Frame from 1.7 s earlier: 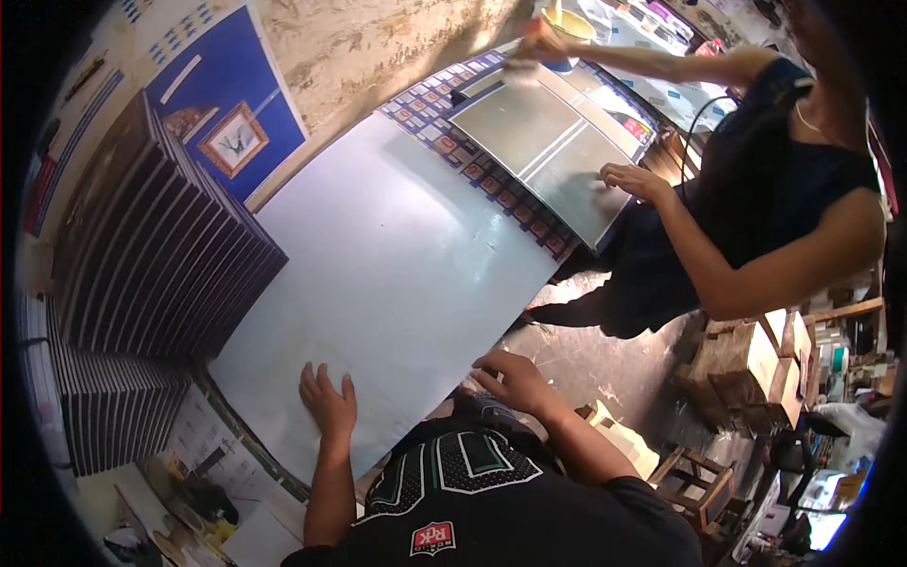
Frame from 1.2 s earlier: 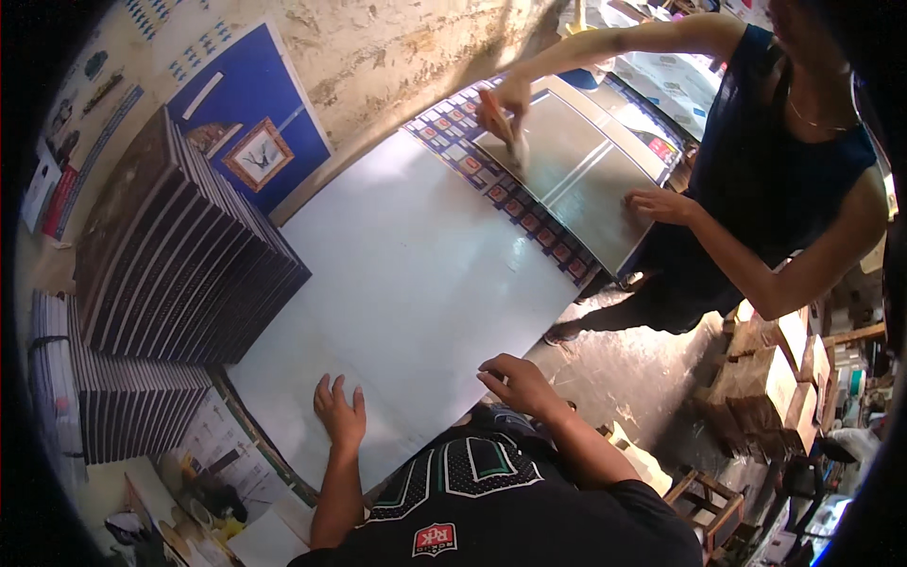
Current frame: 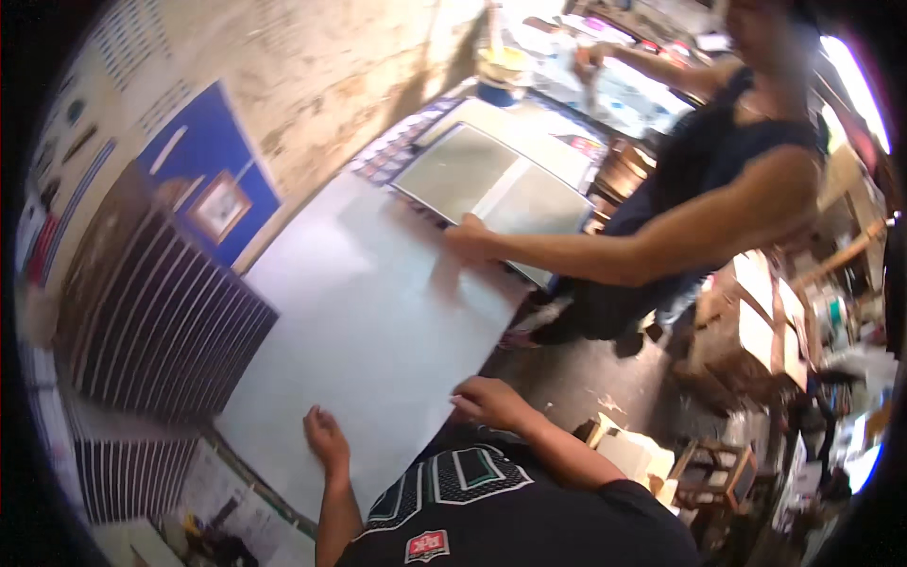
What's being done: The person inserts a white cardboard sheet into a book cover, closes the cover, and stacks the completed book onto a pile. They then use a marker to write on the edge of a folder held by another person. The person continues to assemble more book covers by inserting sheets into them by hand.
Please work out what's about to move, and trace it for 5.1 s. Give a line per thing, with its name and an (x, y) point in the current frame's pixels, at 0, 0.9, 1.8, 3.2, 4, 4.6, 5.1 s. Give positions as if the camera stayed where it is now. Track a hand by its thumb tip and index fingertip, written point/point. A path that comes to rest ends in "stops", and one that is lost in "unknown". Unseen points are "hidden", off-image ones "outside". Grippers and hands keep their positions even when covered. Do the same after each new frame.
navy hardcover book case with grey board lining: (496, 194) (414, 307) (268, 410) (278, 390) stops
white block of book pages: hidden hidden outside (349, 447) (352, 435) (347, 427) (347, 426)
left hand: (325, 412)/(317, 403) (360, 338)/(355, 330) (229, 446)/(205, 441) (293, 506)/(285, 501) (302, 478)/(298, 481) (300, 472)/(295, 475) (299, 470)/(294, 475)
right hand: (455, 397)/(457, 391) (478, 433)/(475, 420) (448, 388)/(453, 380) (372, 387)/(374, 365) (367, 370)/(367, 359) (360, 364)/(364, 356) (362, 361)/(364, 354)

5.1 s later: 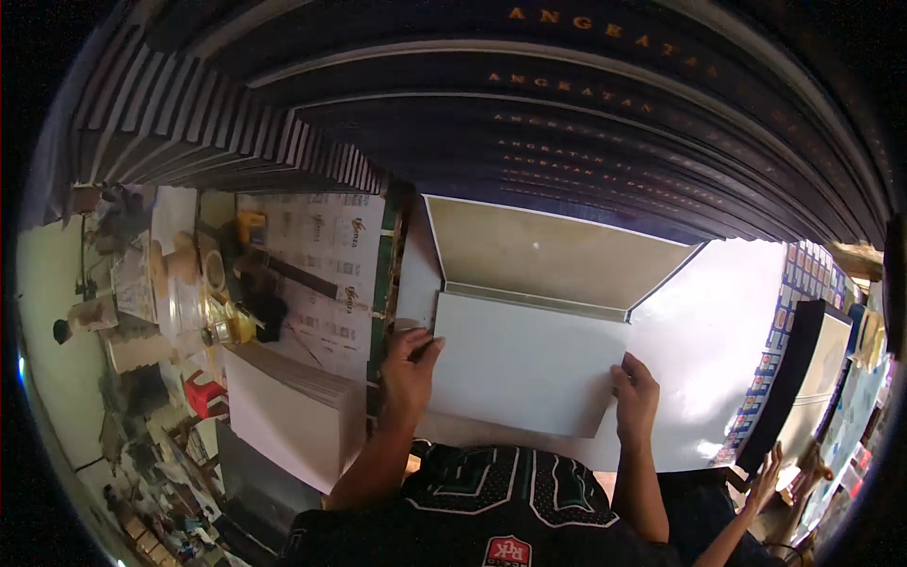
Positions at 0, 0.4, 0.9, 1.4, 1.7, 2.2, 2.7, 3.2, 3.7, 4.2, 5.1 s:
white block of book pages: (527, 364) (527, 363) (517, 362) (507, 346) (514, 329) (531, 329) (545, 336) (552, 335) (510, 330) (506, 333) (528, 349)
left hand: (440, 340)/(426, 331) (443, 340)/(429, 328) (435, 337)/(419, 325) (425, 323)/(407, 305) (429, 307)/(411, 289) (451, 316)/(436, 290) (462, 314)/(446, 296) (466, 316)/(456, 300) (424, 313)/(409, 290) (417, 315)/(403, 296) (555, 355)/(535, 310)
right hand: (618, 365)/(622, 352) (617, 364)/(624, 351) (621, 362)/(624, 353) (613, 347)/(614, 340) (613, 338)/(618, 328) (627, 328)/(628, 325) (641, 331)/(643, 324) (650, 333)/(650, 332) (619, 339)/(623, 330) (613, 351)/(619, 340) (659, 282)/(690, 248)

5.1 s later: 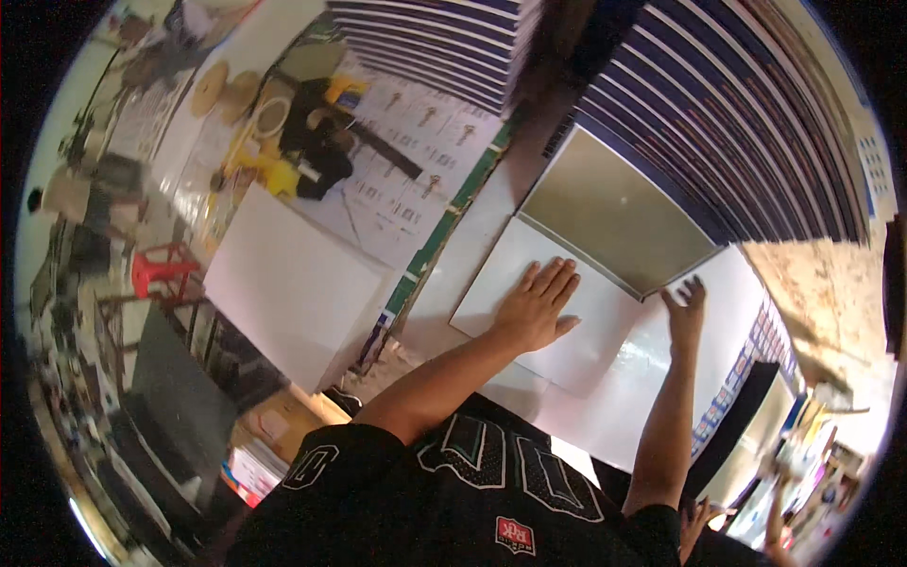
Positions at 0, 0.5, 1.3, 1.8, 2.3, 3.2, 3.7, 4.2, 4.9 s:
navy hardcover book case with grey board lining: (595, 244) (600, 245) (619, 335) (614, 328) (607, 338) (534, 355) (535, 357) (556, 364) (561, 360)
white block of book pages: (546, 305) (553, 307) (540, 347) (536, 345) (534, 349) hidden hidden hidden hidden
left hand: (576, 311)/(573, 267) (554, 372)/(561, 340) (481, 374)/(507, 363) (477, 367)/(497, 357) (477, 373)/(499, 362) (499, 367)/(487, 324) (500, 406)/(502, 386) (531, 435)/(549, 411) (482, 321)/(495, 316)
right hand: (665, 288)/(694, 272) (697, 260)/(703, 242) (733, 354)/(711, 339) (700, 327)/(652, 316) (688, 349)/(646, 324) (502, 372)/(531, 320) (500, 370)/(531, 323) (568, 394)/(595, 357) (606, 451)/(642, 433)

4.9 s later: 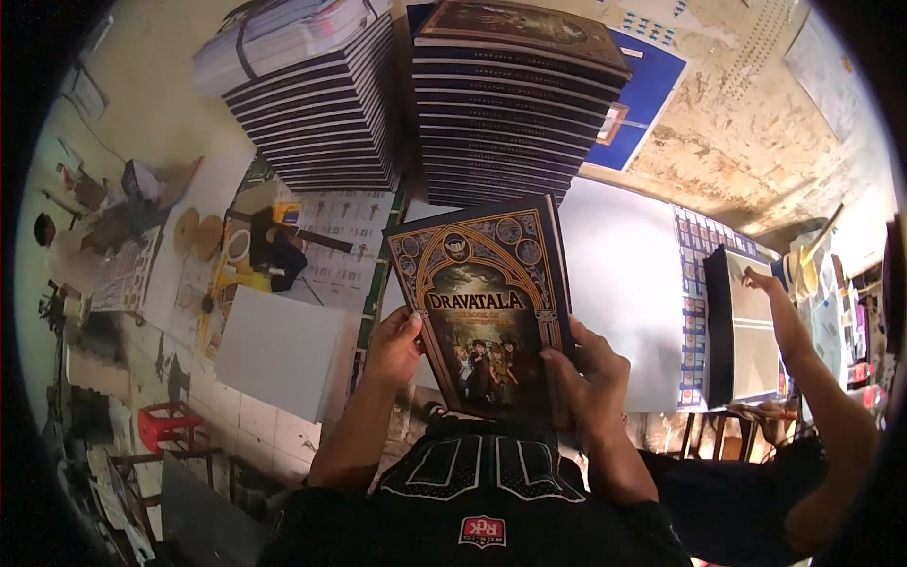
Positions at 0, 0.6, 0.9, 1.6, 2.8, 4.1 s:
navy hardcover book case with grey board lining: (485, 315) (474, 300) (482, 296) (486, 303) (565, 209) (509, 19)
left hand: (413, 309)/(424, 306) (359, 254)/(392, 231) (365, 246)/(390, 221) (371, 249)/(391, 246) (439, 303)/(408, 277) (457, 341)/(420, 320)
right hand: (548, 349)/(566, 319) (553, 351)/(575, 330) (562, 342)/(583, 319) (563, 317)/(567, 290) (626, 190)/(627, 170) (530, 59)/(492, 12)

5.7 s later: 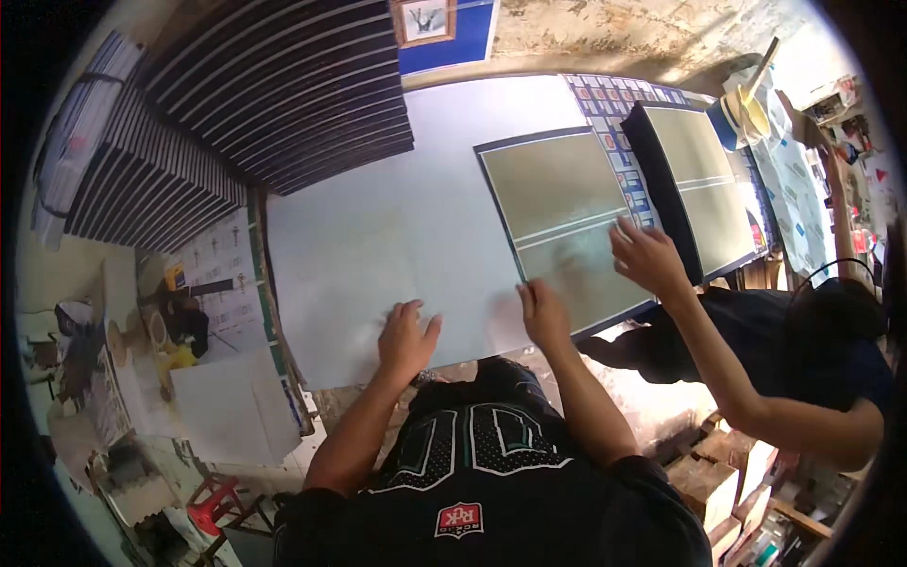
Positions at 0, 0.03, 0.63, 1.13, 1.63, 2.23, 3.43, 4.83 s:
navy hardcover book case with grey board lining: (570, 230) (572, 229) (565, 232) (497, 252) (375, 249) (369, 238) stops
white block of book pages: (227, 411) (227, 411) (227, 411) (227, 411) (227, 411) (226, 409) (297, 356) (389, 307)
left hand: (433, 318)/(411, 302) (443, 307)/(422, 293) (490, 208)/(491, 217) (413, 236)/(413, 239) (296, 245)/(295, 242) (194, 527)/(190, 509) (224, 427)/(209, 413) (329, 320)/(322, 321)
right hand: (521, 287)/(524, 287) (528, 272)/(532, 273) (614, 173)/(623, 186) (573, 215)/(573, 212) (448, 199)/(453, 191) (295, 438)/(250, 428) (348, 319)/(344, 288) (471, 278)/(479, 269)

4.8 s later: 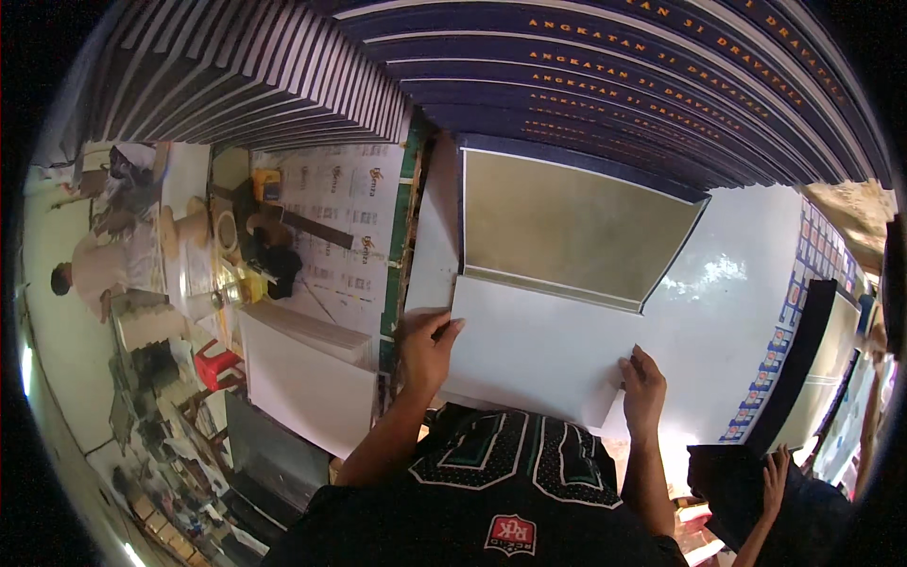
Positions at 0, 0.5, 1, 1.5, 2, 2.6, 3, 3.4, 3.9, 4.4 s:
white block of book pages: (539, 352) (530, 352) (515, 335) (510, 307) (511, 292) (541, 308) (558, 319) (561, 319) (510, 306) (526, 324)
left hand: (460, 321)/(449, 313) (456, 321)/(444, 313) (440, 311)/(429, 303) (435, 296)/(423, 276) (433, 282)/(422, 266) (456, 295)/(445, 267) (471, 295)/(454, 260) (481, 300)/(460, 263) (438, 301)/(420, 271) (533, 403)/(532, 373)
right hand: (626, 358)/(635, 347) (628, 352)/(630, 347) (623, 346)/(626, 342) (619, 338)/(630, 327) (620, 331)/(630, 319) (637, 326)/(643, 316) (650, 325)/(656, 315) (651, 338)/(656, 328) (620, 338)/(629, 327) (652, 238)/(658, 214)

